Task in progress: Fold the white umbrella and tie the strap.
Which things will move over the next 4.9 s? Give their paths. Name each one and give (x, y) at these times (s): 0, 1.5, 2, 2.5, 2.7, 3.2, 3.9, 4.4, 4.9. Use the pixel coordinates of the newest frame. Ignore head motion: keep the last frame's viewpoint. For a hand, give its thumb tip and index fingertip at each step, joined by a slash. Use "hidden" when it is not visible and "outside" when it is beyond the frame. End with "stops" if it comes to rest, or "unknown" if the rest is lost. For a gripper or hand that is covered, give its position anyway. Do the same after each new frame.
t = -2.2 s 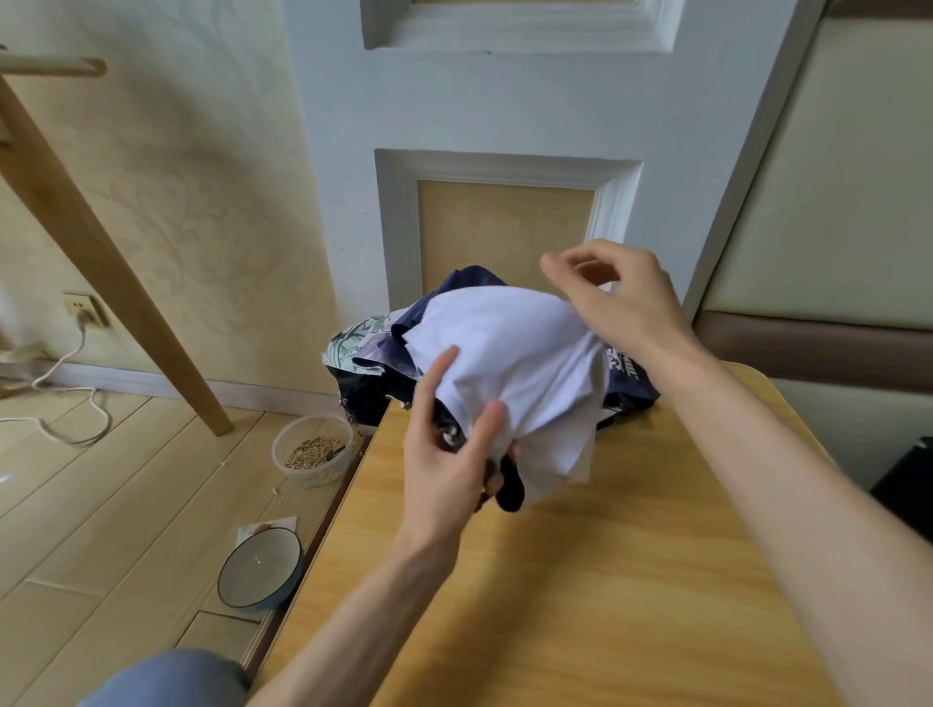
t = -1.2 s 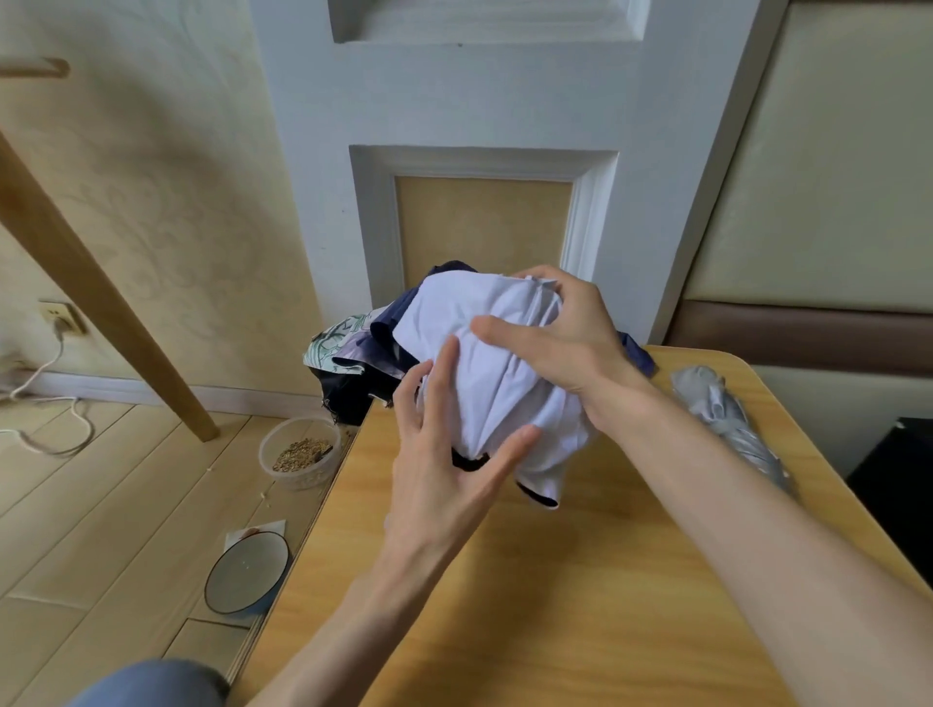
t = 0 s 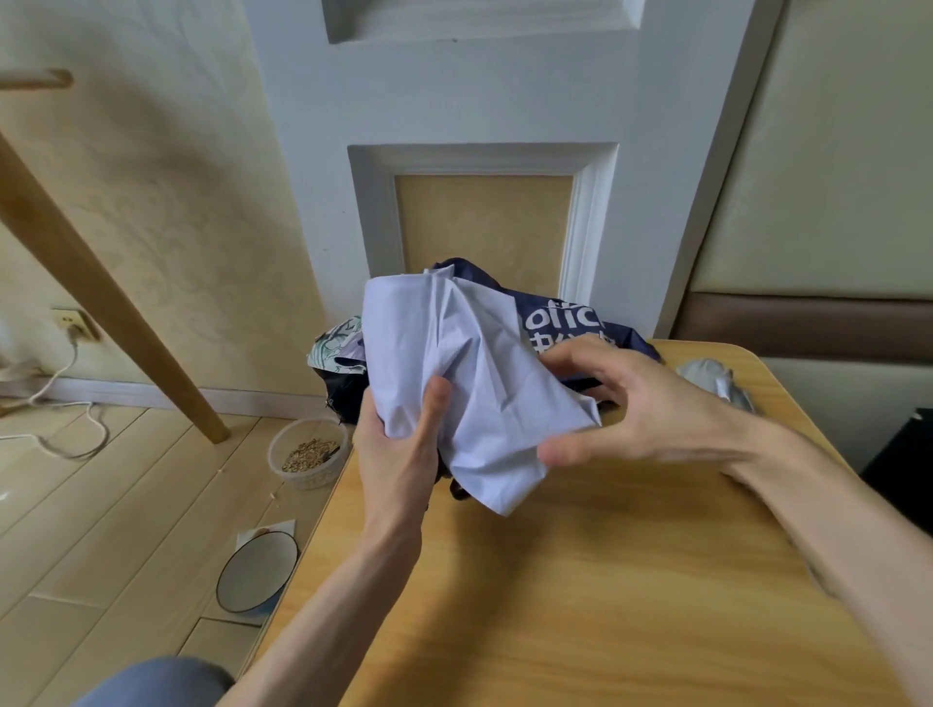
white folding umbrella: (449, 379) (405, 349) (399, 348) (406, 353) (408, 353) (402, 347) (401, 341) (386, 320) (390, 324)
left hand: (441, 377)/(420, 365) (360, 364)/(316, 367) (363, 363)/(316, 360) (366, 368)/(330, 364) (367, 368)/(330, 362) (360, 362)/(320, 357) (369, 360)/(306, 350) (357, 342)/(295, 324) (362, 342)/(300, 319)
right hand: (540, 457)/(518, 379) (595, 361)/(610, 333) (583, 361)/(596, 321) (581, 334)/(568, 304) (614, 333)/(595, 302) (614, 337)/(598, 303) (577, 291)/(577, 291) (555, 326)/(552, 312) (548, 349)/(563, 374)

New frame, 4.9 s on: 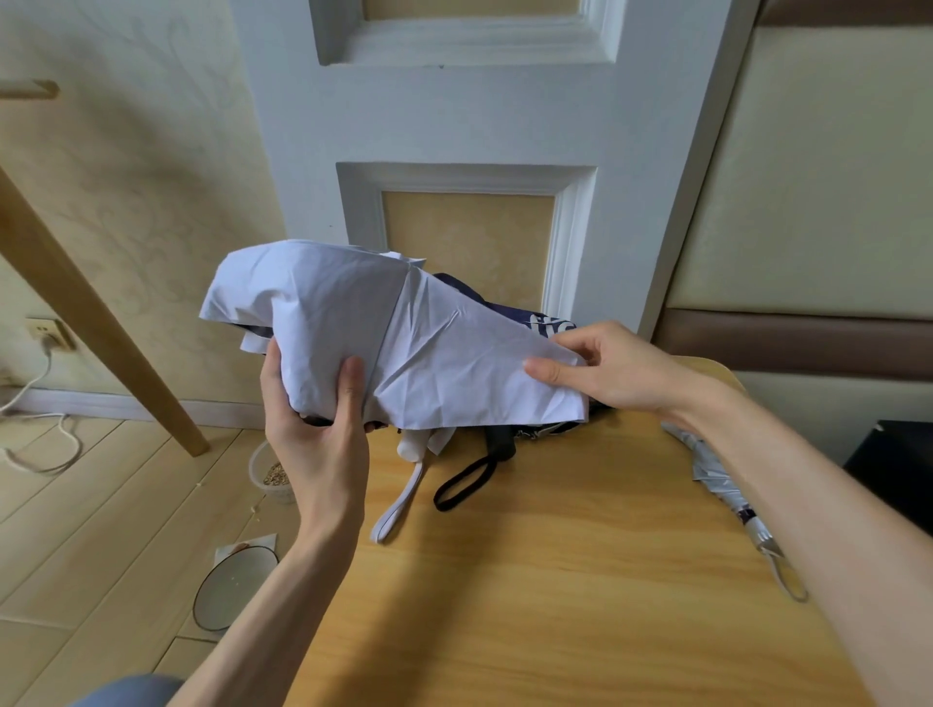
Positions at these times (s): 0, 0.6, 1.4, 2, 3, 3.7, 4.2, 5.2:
white folding umbrella: (376, 338) (394, 349) (476, 374) (489, 376) (484, 388) (482, 385) (487, 377) (474, 392)
left hand: (349, 356)/(286, 333) (387, 372)/(304, 341) (481, 424)/(439, 352) (485, 429)/(452, 358) (482, 435)/(449, 360) (480, 431)/(449, 359) (479, 427)/(451, 355) (461, 409)/(426, 346)
right hand: (529, 364)/(543, 387) (575, 350)/(566, 349) (400, 256)/(420, 255) (438, 269)/(440, 241) (436, 257)/(477, 284) (441, 271)/(458, 304) (465, 245)/(491, 280) (450, 304)/(458, 293)

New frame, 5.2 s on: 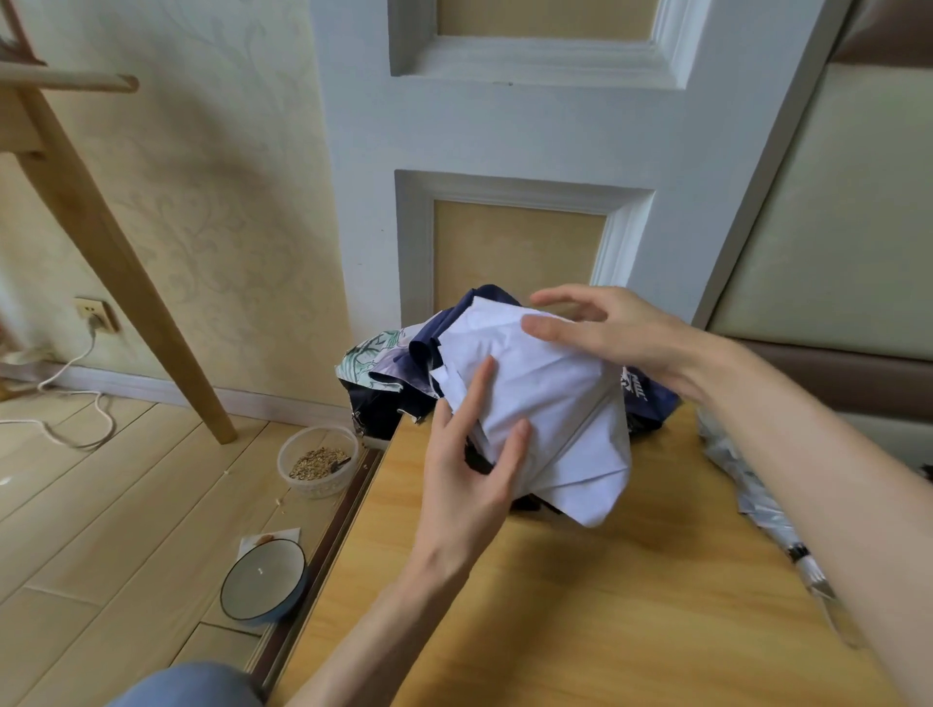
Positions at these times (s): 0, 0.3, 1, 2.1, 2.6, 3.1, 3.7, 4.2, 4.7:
white folding umbrella: (536, 408) (545, 399) (517, 394) (458, 365) (458, 366) (465, 363) (457, 359) (454, 355) (450, 344)
left hand: (524, 424)/(492, 360) (570, 449)/(485, 350) (504, 404)/(493, 416) (435, 379)/(418, 381) (436, 377)/(418, 379) (442, 379)/(422, 373) (438, 372)/(394, 359) (456, 396)/(406, 356) (445, 377)/(379, 303)
right hand: (522, 320)/(522, 309) (518, 335)/(532, 343) (488, 311)/(485, 292) (653, 377)/(668, 354) (637, 392)/(643, 383) (651, 370)/(667, 348) (644, 376)/(652, 352) (651, 388)/(650, 352) (592, 415)/(573, 404)

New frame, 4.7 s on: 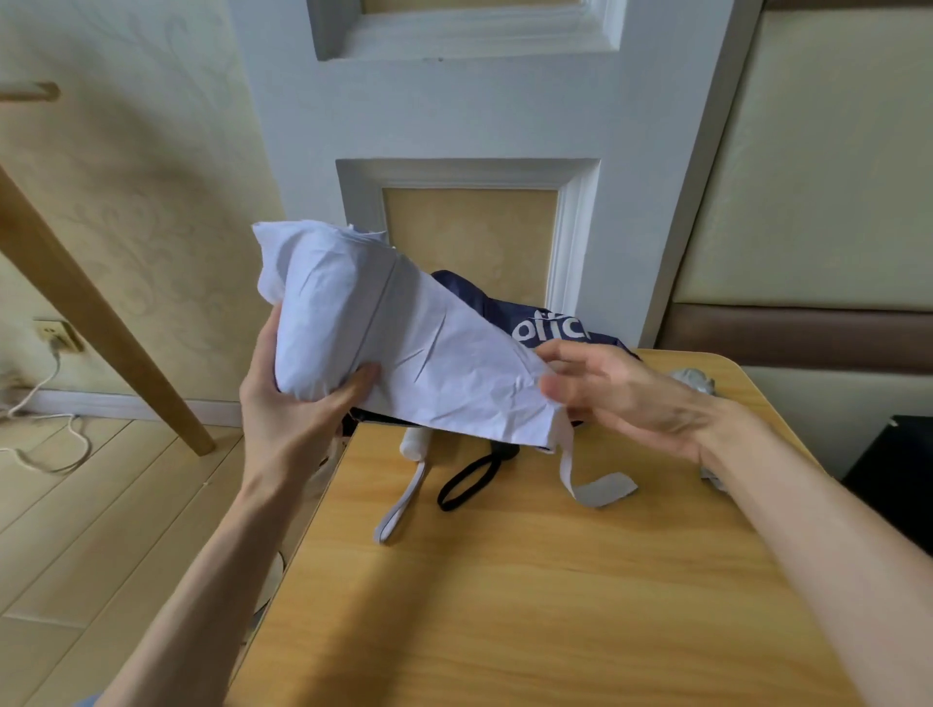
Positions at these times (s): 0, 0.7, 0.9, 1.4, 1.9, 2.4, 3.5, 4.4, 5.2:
white folding umbrella: (379, 332) (393, 333) (414, 342) (472, 377) (481, 370) (450, 365) (382, 368) (381, 364) (372, 363)
left hand: (379, 367)/(304, 296) (423, 414)/(353, 314) (459, 454)/(423, 365) (474, 448)/(455, 382) (475, 453)/(435, 334) (468, 447)/(416, 341) (386, 364)/(388, 381) (375, 359)/(378, 371) (364, 357)/(338, 370)
right hand: (527, 392)/(512, 383) (512, 255)/(490, 242) (432, 250)/(399, 215) (411, 310)/(437, 311) (426, 272)/(431, 284) (431, 310)/(452, 333) (430, 332)/(428, 301) (425, 435)/(445, 395) (595, 358)/(585, 328)

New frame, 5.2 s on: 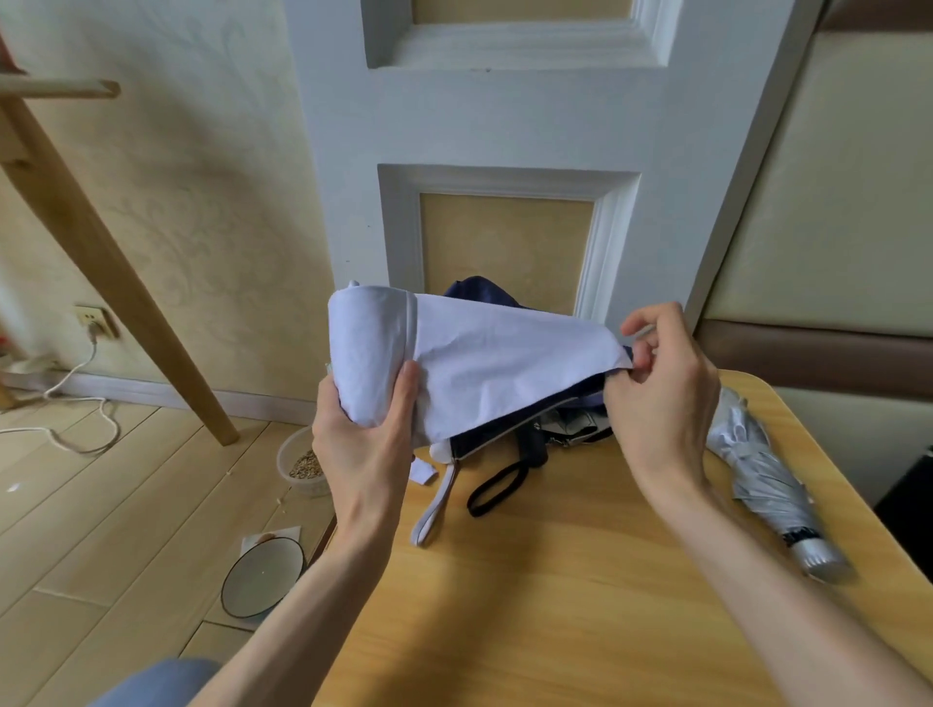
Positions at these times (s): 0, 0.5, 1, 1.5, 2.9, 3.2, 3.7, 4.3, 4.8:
white folding umbrella: (415, 364) (409, 353) (410, 352) (400, 350) (414, 354) (401, 352) (416, 347) (458, 362) (410, 337)
left hand: (410, 359)/(382, 370) (395, 353)/(362, 362) (396, 357)/(361, 359) (388, 354)/(351, 360) (406, 362)/(355, 356) (398, 358)/(343, 354) (451, 380)/(355, 341) (485, 406)/(385, 315) (438, 369)/(321, 308)
right hand: (634, 371)/(627, 341) (620, 356)/(619, 336) (598, 337)/(621, 330) (590, 338)/(597, 311) (557, 314)/(561, 306) (559, 356)/(554, 310) (593, 316)/(581, 299) (560, 320)/(499, 288) (561, 335)/(590, 358)

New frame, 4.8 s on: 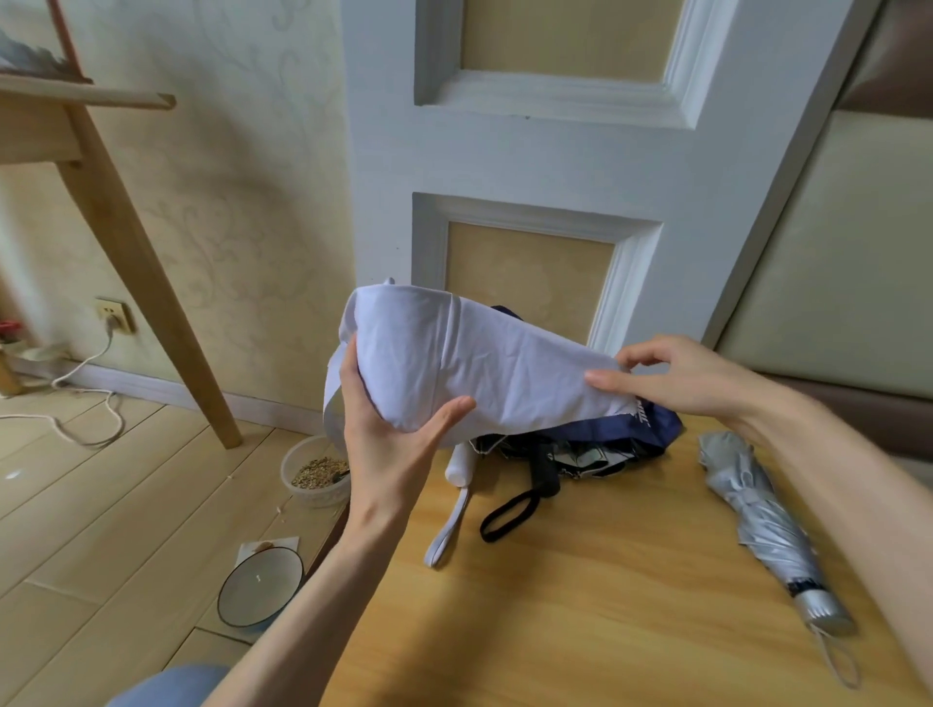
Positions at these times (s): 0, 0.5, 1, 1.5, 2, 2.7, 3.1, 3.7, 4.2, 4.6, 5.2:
white folding umbrella: (445, 364) (460, 373) (479, 388) (485, 392) (498, 402) (516, 402) (521, 405) (510, 400) (490, 387) (538, 425) (539, 435)
left hand: (472, 397)/(363, 329) (515, 445)/(389, 322) (524, 445)/(492, 388) (507, 436)/(499, 427) (514, 444)/(506, 437) (507, 446)/(512, 422) (530, 436)/(515, 399) (498, 414)/(489, 383) (485, 397)/(473, 357) (432, 362)/(425, 347) (425, 374)/(437, 391)
right hand: (588, 374)/(612, 397) (592, 320)/(578, 346) (418, 307)/(421, 308) (434, 302)/(426, 309) (446, 344)/(444, 337) (457, 293)/(454, 320) (446, 283)/(479, 313) (463, 323)/(483, 254) (466, 369)/(496, 352) (531, 413)/(558, 361) (534, 413)/(545, 370)

